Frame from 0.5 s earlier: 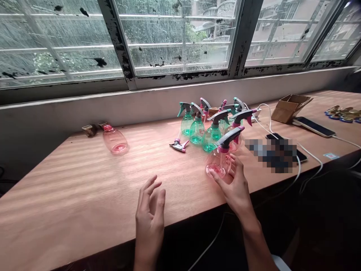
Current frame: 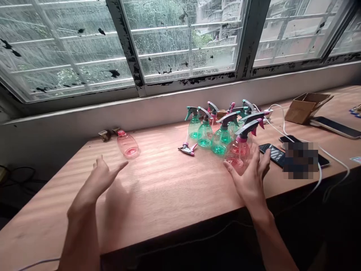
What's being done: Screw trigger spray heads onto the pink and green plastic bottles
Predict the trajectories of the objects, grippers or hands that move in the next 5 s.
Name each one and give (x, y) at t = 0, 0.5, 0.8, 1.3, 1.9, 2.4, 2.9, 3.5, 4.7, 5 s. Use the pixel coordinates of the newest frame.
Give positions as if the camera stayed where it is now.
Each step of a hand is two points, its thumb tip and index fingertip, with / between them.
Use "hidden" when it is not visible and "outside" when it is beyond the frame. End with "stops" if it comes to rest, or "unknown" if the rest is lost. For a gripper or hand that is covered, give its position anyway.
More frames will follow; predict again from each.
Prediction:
pink plastic bottle body: (129, 145) (131, 146) (133, 147) (148, 181) (151, 197) (163, 198) (165, 197) (171, 190) stops
pink and grey trigger spray head: (188, 150) (183, 152) (181, 159) (218, 170) (225, 181) (208, 194) (210, 196) (212, 195) (209, 196) (212, 194)
right hand: (224, 161)/(254, 144) (178, 156)/(180, 144) (175, 165)/(178, 159) (214, 171)/(212, 167) (227, 172)/(222, 175) (202, 198)/(200, 184) (198, 201)/(195, 190) (195, 201)/(198, 192) (193, 202)/(196, 191) (195, 201)/(199, 191)

